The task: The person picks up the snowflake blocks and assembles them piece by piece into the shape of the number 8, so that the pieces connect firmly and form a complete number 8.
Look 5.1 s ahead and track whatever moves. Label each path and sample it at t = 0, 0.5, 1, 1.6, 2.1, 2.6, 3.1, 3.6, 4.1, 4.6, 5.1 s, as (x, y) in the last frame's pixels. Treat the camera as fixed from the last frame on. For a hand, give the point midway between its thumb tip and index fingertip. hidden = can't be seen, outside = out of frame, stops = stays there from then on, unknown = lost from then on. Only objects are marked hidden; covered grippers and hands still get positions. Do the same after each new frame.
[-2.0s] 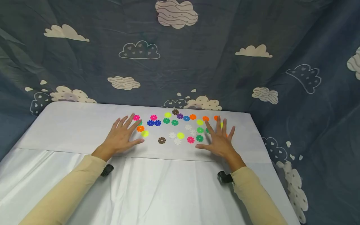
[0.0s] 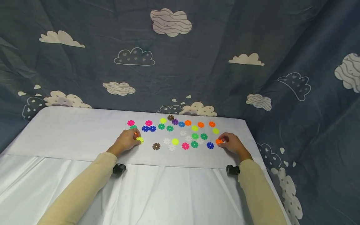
yellow snowflake block: (140, 140) (144, 148) (147, 156) (149, 153) (150, 149) (150, 147) (150, 148) (149, 151) stops
orange snowflake block: (219, 142) (219, 142) (219, 142) (207, 140) (177, 139) (160, 139) (154, 142) (151, 147) stops
left hand: (146, 139) (152, 147) (155, 155) (155, 151) (156, 147) (155, 145) (155, 144) (153, 147) (156, 146) (157, 144) (160, 146)
right hand: (223, 141) (224, 141) (223, 141) (212, 139) (183, 138) (166, 138) (160, 140) (156, 144) (160, 144) stops

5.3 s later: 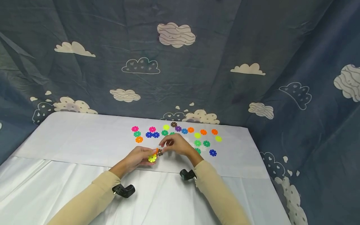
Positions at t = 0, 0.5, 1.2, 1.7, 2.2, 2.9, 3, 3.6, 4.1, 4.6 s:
white snowflake block: hidden (175, 153) (170, 149) (159, 144) (158, 145) (157, 145) (157, 145) (156, 146) (156, 147) (153, 148)
right hand: (167, 148) (180, 153) (175, 147) (165, 141) (163, 141) (162, 142) (162, 142) (163, 142) (163, 144) (173, 142)

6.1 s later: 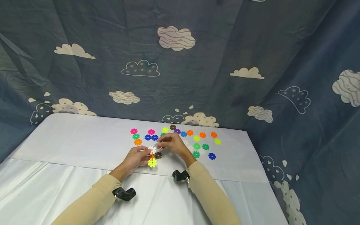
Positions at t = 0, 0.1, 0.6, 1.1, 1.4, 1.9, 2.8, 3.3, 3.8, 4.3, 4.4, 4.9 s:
yellow snowflake block: (152, 162) (152, 164) (153, 164) (155, 167) (154, 170) (156, 169) (158, 160) (159, 161) (158, 162) stops
orange snowflake block: (152, 156) (152, 157) (152, 158) (154, 160) (153, 163) (154, 163) (152, 157) stops
white snowflake block: (152, 150) (152, 151) (153, 152) (155, 154) (154, 156) (151, 158) (147, 155) stops
white snowflake block: (156, 147) (155, 147) (155, 147) (157, 149) (156, 151) (154, 153) (147, 150) stops
pink snowflake block: (185, 157) (185, 157) (185, 157) (185, 157) (185, 157) (185, 157) (185, 155) (157, 141) (147, 140) (146, 142) stops
right hand: (163, 143) (163, 144) (162, 145) (164, 147) (163, 148) (166, 146) (187, 154) (162, 139) (153, 138) stops

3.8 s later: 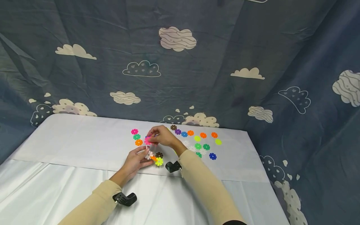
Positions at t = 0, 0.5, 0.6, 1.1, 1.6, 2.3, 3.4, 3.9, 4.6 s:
orange snowflake block: (154, 159) (153, 159) (153, 159) (153, 159) (154, 158) (157, 162) (156, 166) stops
white snowflake block: (149, 156) (149, 156) (148, 156) (148, 156) (149, 155) (151, 162) (150, 165) stops
white snowflake block: (148, 149) (148, 149) (148, 149) (147, 150) (148, 150) (147, 156) (147, 160) stops
pink snowflake block: (148, 141) (148, 142) (149, 142) (147, 143) (146, 144) (145, 151) stops
brown snowflake block: (159, 155) (159, 155) (159, 155) (159, 155) (159, 155) (159, 155) (152, 148) (146, 147) (147, 149)
left hand: (154, 148) (153, 148) (153, 148) (153, 148) (155, 148) (150, 152) stops
right hand: (154, 139) (152, 139) (152, 139) (152, 140) (152, 141) (151, 148) (159, 146) (153, 145) (152, 146)

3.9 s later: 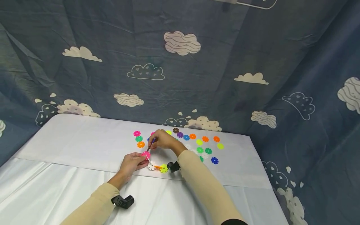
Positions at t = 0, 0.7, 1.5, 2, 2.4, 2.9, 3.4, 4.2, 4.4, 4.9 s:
yellow snowflake block: (164, 169) (164, 169) (167, 169) (168, 166) stops
pink snowflake block: (146, 156) (147, 156) (148, 159) (147, 162) stops
brown snowflake block: (148, 149) (149, 151) (148, 153) (147, 155) (146, 155) (148, 155) (148, 154) (147, 154) stops
yellow snowflake block: hidden hidden hidden (180, 155) (180, 154) (177, 152) (152, 145) (148, 148) (147, 149) (146, 150)
right hand: (156, 147) (154, 148) (153, 150) (162, 147) (184, 151) (182, 151) (158, 143) (153, 144) (152, 145) (151, 147)

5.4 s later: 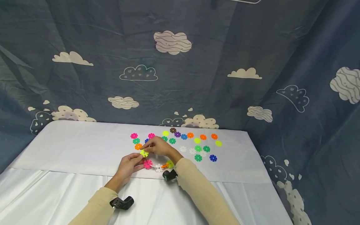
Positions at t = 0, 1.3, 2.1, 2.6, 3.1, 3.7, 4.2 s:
yellow snowflake block: (170, 164) (170, 164) (169, 163) (169, 162) (169, 163) (168, 157) (168, 157)
green snowflake block: (198, 157) (189, 155) (146, 149) (144, 151) stops
right hand: (149, 148) (194, 154) (153, 147) (151, 150) (149, 150) (191, 148) (195, 149)

